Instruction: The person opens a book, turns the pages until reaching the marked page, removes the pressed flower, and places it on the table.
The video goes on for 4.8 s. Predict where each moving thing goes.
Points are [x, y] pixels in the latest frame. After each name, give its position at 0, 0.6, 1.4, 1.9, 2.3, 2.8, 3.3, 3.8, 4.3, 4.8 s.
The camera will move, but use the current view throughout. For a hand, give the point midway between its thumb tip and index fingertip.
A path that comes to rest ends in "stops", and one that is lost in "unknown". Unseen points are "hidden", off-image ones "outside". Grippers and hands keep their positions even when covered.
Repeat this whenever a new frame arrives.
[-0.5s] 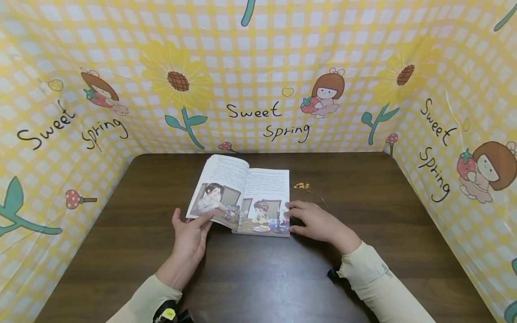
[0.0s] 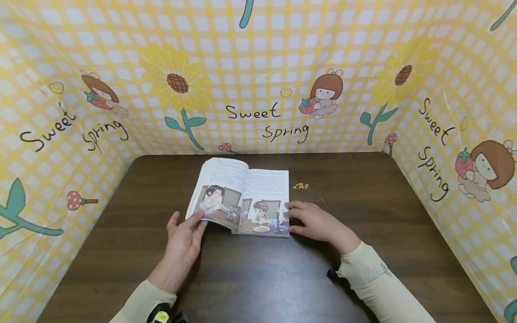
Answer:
illustrated paperback book: [244, 200] [243, 199] [243, 199] [250, 200] [260, 201] stops
left hand: [183, 210] [202, 202] [210, 208] [223, 207] [237, 209] [256, 210] [265, 220] [267, 225] [260, 230] [249, 237]

